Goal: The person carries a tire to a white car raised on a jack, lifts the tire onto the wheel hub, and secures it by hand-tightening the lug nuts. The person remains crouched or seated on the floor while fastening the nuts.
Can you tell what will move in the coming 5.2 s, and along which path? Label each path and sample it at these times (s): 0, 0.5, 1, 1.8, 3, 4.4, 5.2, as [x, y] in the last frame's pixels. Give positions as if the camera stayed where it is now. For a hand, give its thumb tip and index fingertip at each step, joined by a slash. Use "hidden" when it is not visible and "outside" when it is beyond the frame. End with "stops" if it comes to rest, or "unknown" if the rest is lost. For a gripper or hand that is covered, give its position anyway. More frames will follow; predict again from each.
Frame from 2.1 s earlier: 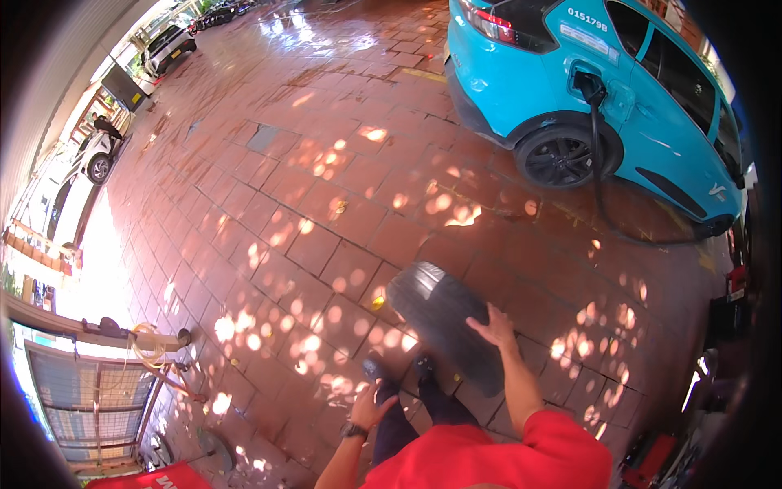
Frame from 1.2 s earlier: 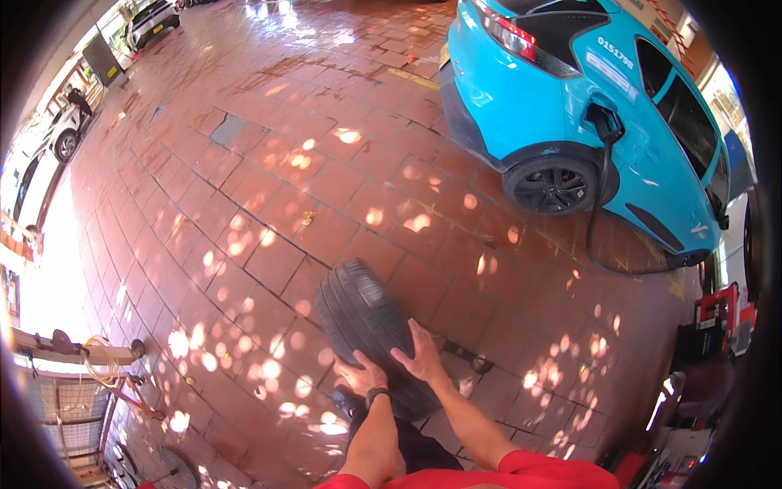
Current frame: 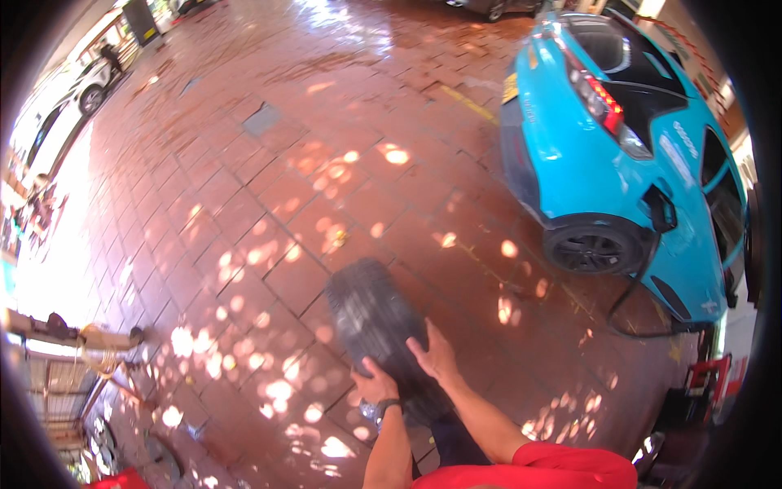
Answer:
black car tire: [387, 339] [387, 323] [385, 318] [386, 320] [386, 319] [385, 313] [382, 311]
left hand: [367, 360]/[356, 367] [366, 336]/[354, 350] [364, 330]/[353, 345] [366, 336]/[356, 345] [366, 335]/[355, 346] [355, 329]/[348, 338] [353, 327]/[346, 339]
right hand: [408, 341]/[432, 318] [412, 312]/[430, 308] [413, 301]/[429, 308] [417, 306]/[431, 310] [418, 303]/[431, 310] [407, 293]/[423, 302] [406, 292]/[422, 302]

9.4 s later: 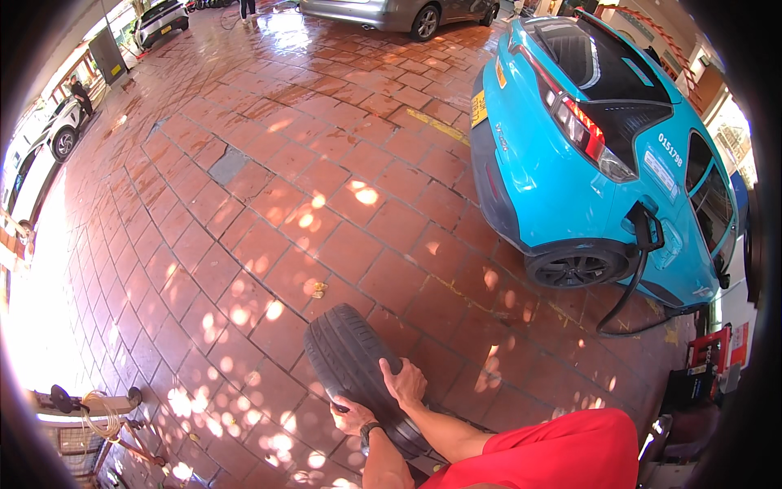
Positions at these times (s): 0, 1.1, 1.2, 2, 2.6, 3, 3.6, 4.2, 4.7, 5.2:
black car tire: [363, 375] [362, 375] [362, 374] [363, 374] [360, 373] [362, 372] [360, 371] [356, 360] [339, 325] [313, 294]
left hand: [333, 397]/[331, 403] [333, 396]/[331, 402] [333, 396]/[331, 402] [334, 395]/[331, 402] [337, 391]/[332, 398] [337, 393]/[334, 400] [330, 387]/[327, 394] [308, 364]/[311, 366] [329, 366]/[315, 368] [310, 329]/[294, 336]
right hand: [382, 361]/[403, 361] [381, 361]/[402, 360] [381, 360]/[402, 360] [380, 359]/[401, 360] [381, 354]/[401, 355] [382, 356]/[402, 357] [375, 353]/[395, 356] [374, 326]/[386, 313] [367, 344]/[383, 321] [340, 302]/[363, 287]

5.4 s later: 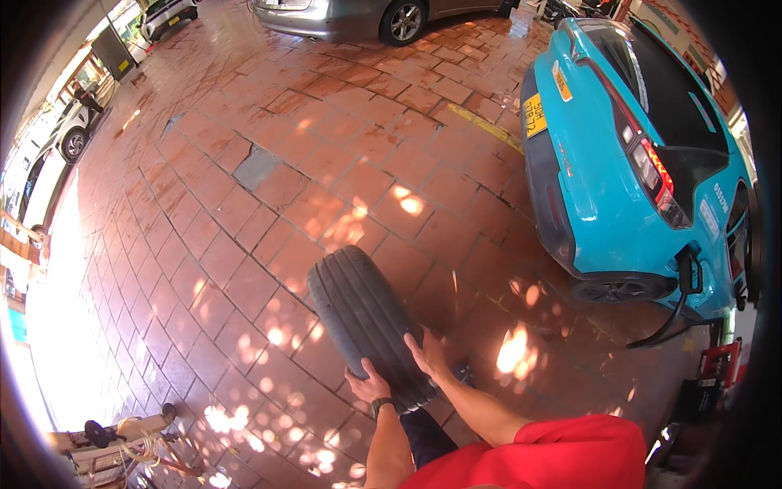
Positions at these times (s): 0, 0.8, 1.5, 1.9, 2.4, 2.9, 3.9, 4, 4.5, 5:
black car tire: [370, 328] [349, 297] [347, 288] stops
left hand: [363, 356]/[347, 362] [334, 305]/[322, 321] [328, 298]/[314, 311] stops
right hand: [404, 335]/[421, 324] [369, 284]/[394, 277] [364, 275]/[386, 271] stops

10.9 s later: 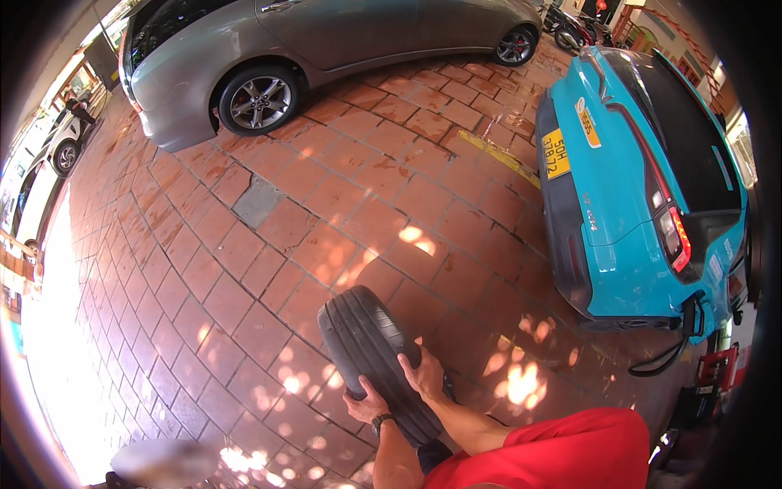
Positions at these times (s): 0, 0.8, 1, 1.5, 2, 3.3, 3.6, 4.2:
black car tire: [378, 363] [377, 363] [378, 361] [380, 361] [379, 360] [375, 354] [359, 356] [307, 331]
left hand: [361, 376]/[348, 387] [361, 376]/[347, 387] [361, 376]/[347, 388] [359, 374]/[345, 387] [357, 374]/[345, 387] [354, 364]/[342, 379] [328, 359]/[320, 376] [247, 320]/[257, 341]

